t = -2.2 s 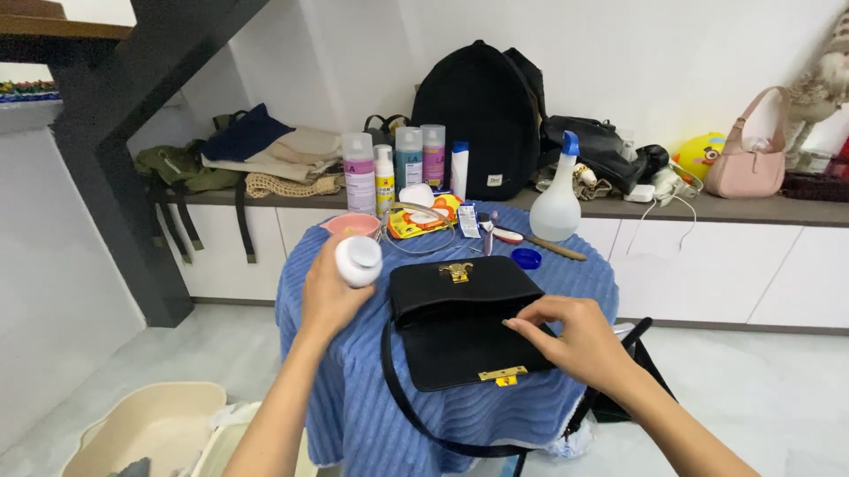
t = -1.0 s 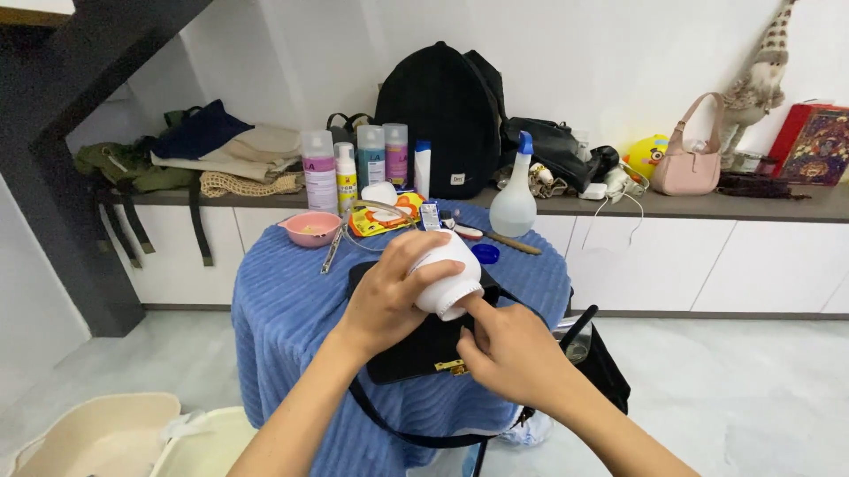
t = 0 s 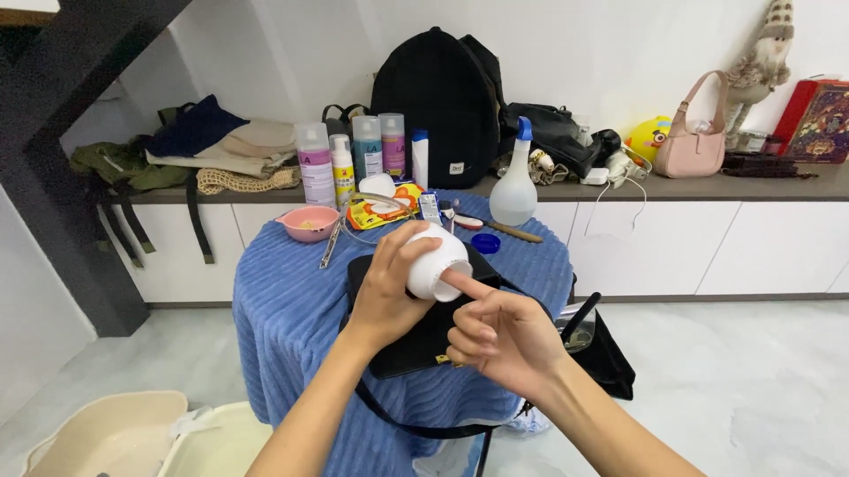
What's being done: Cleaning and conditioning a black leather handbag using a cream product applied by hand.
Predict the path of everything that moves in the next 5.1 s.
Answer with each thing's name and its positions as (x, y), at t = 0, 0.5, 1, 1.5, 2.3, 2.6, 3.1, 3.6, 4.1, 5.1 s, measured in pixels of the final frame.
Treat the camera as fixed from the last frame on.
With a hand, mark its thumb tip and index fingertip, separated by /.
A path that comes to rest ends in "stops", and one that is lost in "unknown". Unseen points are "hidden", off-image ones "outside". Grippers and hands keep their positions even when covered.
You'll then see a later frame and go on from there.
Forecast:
white cream jar: (436, 264) (428, 260) (315, 251) (312, 263) stops
black leather handbag with gold clasp: (427, 325) (427, 325) (427, 325) (417, 305) (424, 309) (416, 311) (413, 305) (408, 303) (401, 306) (418, 311)
left hand: (441, 286)/(435, 244) (427, 289)/(422, 232) (350, 267)/(295, 236) (398, 313)/(412, 260) (408, 275)/(403, 273) (408, 277)/(402, 275) (405, 277)/(402, 276) (400, 276)/(398, 279) (398, 278)/(394, 284) (400, 277)/(397, 277)
right hand: (470, 311)/(437, 276) (432, 326)/(429, 268) (514, 256)/(476, 280) (488, 317)/(471, 298) (432, 312)/(462, 294) (421, 320)/(444, 295) (396, 314)/(440, 290) (380, 308)/(435, 308) (377, 314)/(437, 311) (340, 357)/(367, 301)

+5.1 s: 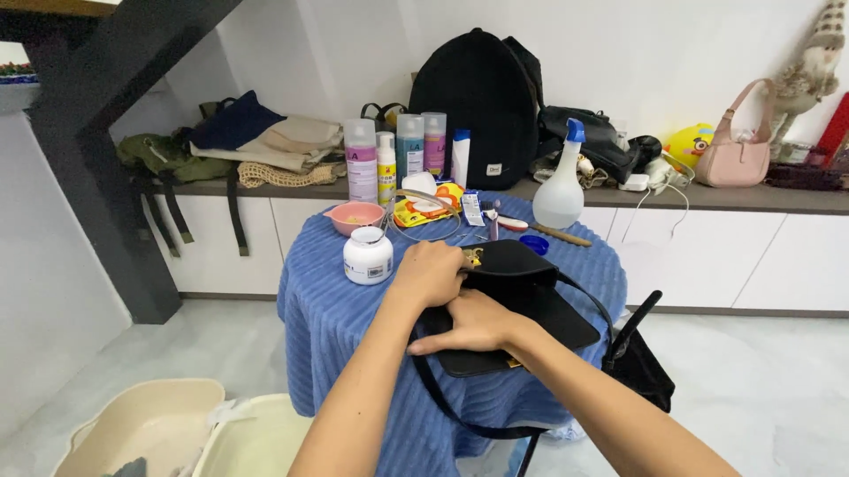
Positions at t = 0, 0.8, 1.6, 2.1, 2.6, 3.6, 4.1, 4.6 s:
right hand: (410, 349)/(426, 295) (429, 323)/(470, 295) (471, 343)/(494, 305) (406, 335)/(447, 304) (430, 367)/(437, 310) (407, 333)/(422, 299) (460, 309)/(485, 291) (395, 334)/(420, 298)

